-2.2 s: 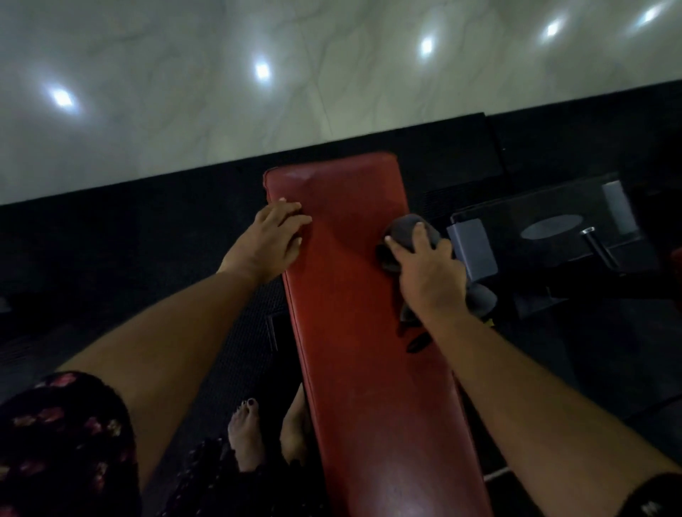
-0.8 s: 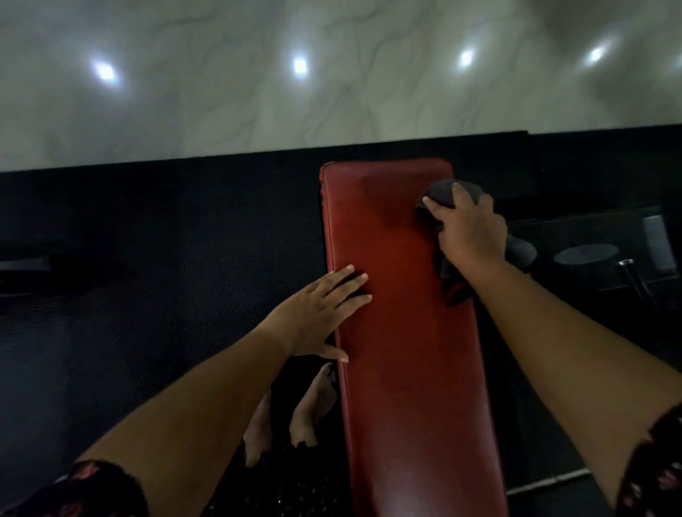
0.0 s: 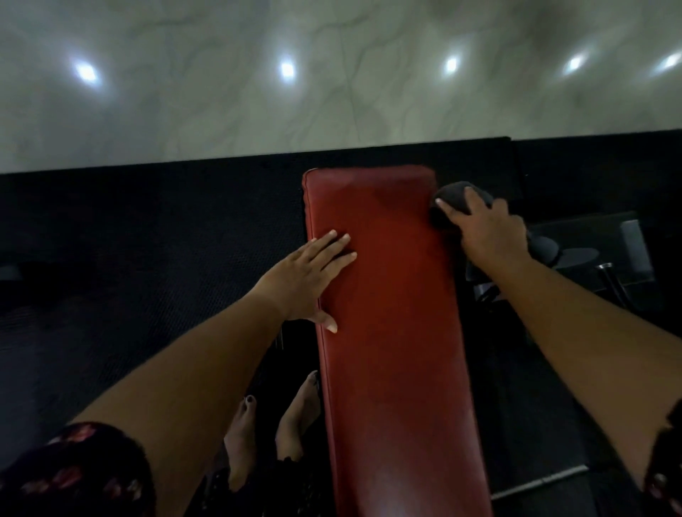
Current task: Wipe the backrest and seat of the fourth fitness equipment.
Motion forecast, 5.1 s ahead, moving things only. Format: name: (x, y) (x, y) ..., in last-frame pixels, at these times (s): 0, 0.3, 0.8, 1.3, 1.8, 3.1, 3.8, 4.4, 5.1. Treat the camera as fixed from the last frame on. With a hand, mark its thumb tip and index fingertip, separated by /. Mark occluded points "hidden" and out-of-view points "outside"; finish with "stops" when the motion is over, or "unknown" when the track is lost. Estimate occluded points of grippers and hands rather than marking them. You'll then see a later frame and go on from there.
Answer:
gray cleaning cloth with yellow underside: (485, 224) (416, 193) (422, 183) (462, 281) (460, 323) outside outside outside outside
left hand: (340, 327)/(351, 245) (339, 324)/(354, 244) (350, 304)/(360, 231) (419, 313)/(437, 226) (415, 311)/(435, 227) (442, 466)/(494, 432) outside outside outside
right hand: (461, 221)/(441, 193) (377, 184)/(364, 161) (399, 170)/(403, 155) (457, 265)/(452, 239) (459, 309)/(454, 283) (497, 501)/(508, 469) outside outside outside

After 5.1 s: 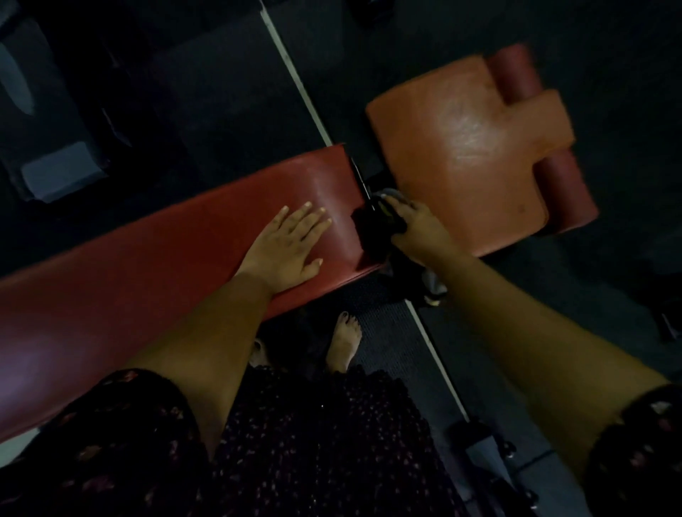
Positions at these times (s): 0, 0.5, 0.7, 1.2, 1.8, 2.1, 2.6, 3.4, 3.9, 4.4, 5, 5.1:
gray cleaning cloth with yellow underside: (400, 240) (372, 307) (318, 314) (263, 377) (166, 404) (211, 411) (92, 459) (68, 367) outside outside outside outside
left hand: (319, 257)/(322, 216) (281, 285)/(300, 252) (257, 296)/(279, 267) (215, 320)/(239, 291) (146, 343)/(157, 315) (115, 369)/(119, 342) (48, 399)/(29, 361) outside outside (45, 426)/(15, 409) (42, 427)/(12, 407) (23, 432)/outside
right hand: (394, 241)/(384, 200) (377, 288)/(402, 261) (331, 302)/(360, 288) (260, 362)/(288, 321) (173, 382)/(208, 353) (213, 379)/(237, 351) (71, 440)/(124, 387) (90, 413)/(76, 415) (2, 461)/outside outside outside outside

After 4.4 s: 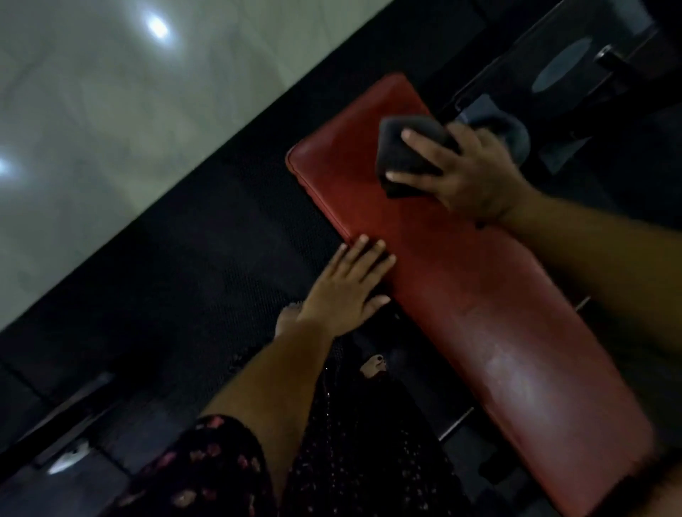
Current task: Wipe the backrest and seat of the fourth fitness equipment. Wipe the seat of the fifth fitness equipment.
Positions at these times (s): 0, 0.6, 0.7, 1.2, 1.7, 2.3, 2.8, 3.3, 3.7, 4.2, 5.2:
gray cleaning cloth with yellow underside: (437, 155) (321, 106) (348, 80) (437, 113) (495, 163) outside outside outside outside outside outside
left hand: (385, 291)/(385, 251) (375, 281)/(384, 245) (370, 267)/(373, 230) (364, 223)/(350, 159) (378, 212)/(370, 151) (580, 272)/(601, 157) outside outside outside outside outside
right hand: (426, 170)/(393, 161) (332, 147)/(296, 149) (340, 129)/(314, 118) (428, 117)/(405, 86) (489, 157)/(466, 138) outside outside outside outside outside outside

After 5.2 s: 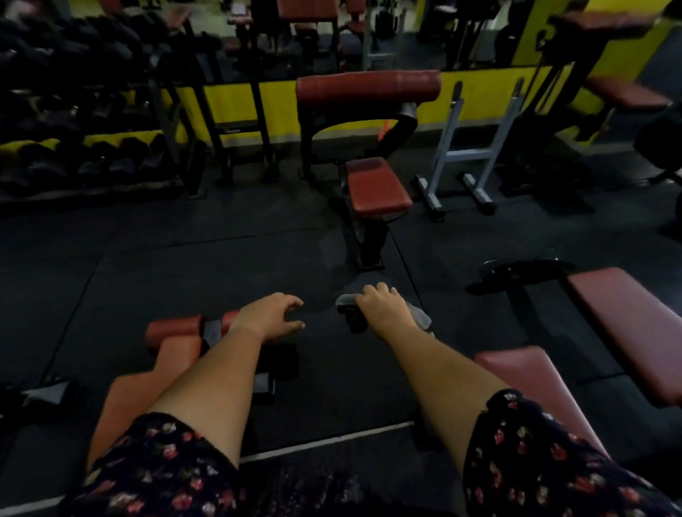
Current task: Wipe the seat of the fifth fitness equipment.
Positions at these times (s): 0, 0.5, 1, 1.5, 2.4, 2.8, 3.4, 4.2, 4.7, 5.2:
gray cleaning cloth with yellow underside: (375, 313) (358, 240) (339, 191) (324, 147) (207, 124) (144, 123) (27, 158) outside outside outside
left hand: (304, 323)/(303, 301) (302, 243)/(303, 229) (296, 199)/(296, 188) (291, 156)/(287, 148) (179, 128)/(171, 124) (116, 136)/(105, 136) (18, 177)/outside outside outside outside
right hand: (373, 308)/(362, 293) (361, 234)/(349, 225) (349, 190)/(330, 180) (329, 141)/(320, 139) (205, 116)/(193, 116) (141, 116)/(125, 118) (20, 153)/(5, 157) outside outside outside

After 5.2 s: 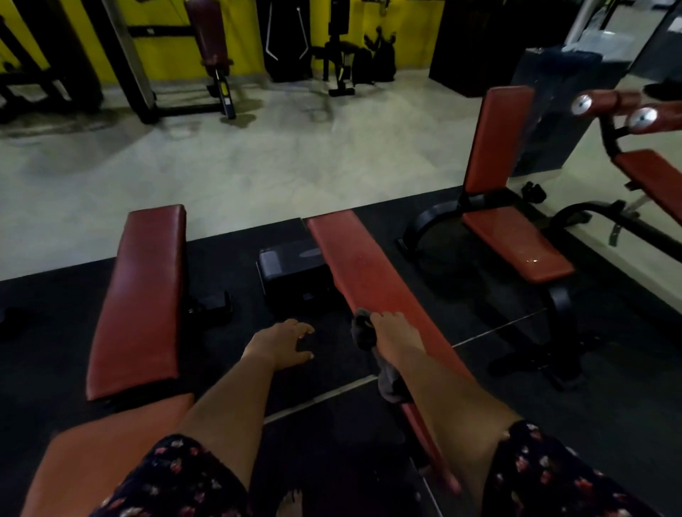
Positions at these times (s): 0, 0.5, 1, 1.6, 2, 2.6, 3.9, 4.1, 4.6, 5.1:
gray cleaning cloth with yellow underside: (375, 350) (337, 301) (358, 234) (365, 206) (337, 200) (342, 211) (318, 231) (319, 234) (350, 214) (348, 215)
left hand: (312, 353)/(313, 326) (292, 293)/(295, 271) (319, 231)/(322, 217) (324, 204)/(332, 195) (309, 192)/(318, 187) (314, 198)/(321, 194) (308, 228)/(316, 217) (309, 230)/(314, 222) (312, 226)/(314, 219) (314, 229)/(322, 216)
right hand: (384, 329)/(374, 318) (347, 285)/(341, 276) (363, 221)/(360, 215) (371, 197)/(371, 192) (345, 192)/(345, 189) (348, 199)/(352, 195) (307, 233)/(317, 224) (314, 238)/(314, 228) (343, 213)/(341, 210) (343, 216)/(340, 208)

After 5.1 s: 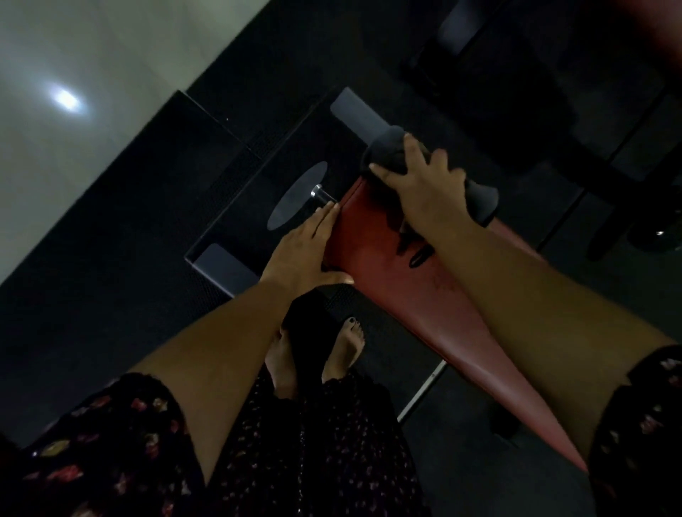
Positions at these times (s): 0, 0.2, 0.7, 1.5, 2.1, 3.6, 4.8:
gray cleaning cloth with yellow underside: (421, 187) (428, 178) (377, 290) (437, 260) (468, 275) (490, 279) (519, 326)
left hand: (352, 281)/(333, 206) (334, 272)/(332, 210) (325, 273)/(333, 207) (355, 282)/(378, 209) (346, 283)/(396, 222) (392, 309)/(443, 242) (450, 290)/(485, 259)
right hand: (403, 190)/(377, 160) (423, 182)/(414, 139) (364, 303)/(345, 267) (419, 268)/(414, 223) (451, 268)/(437, 234) (480, 274)/(502, 236) (501, 325)/(517, 286)

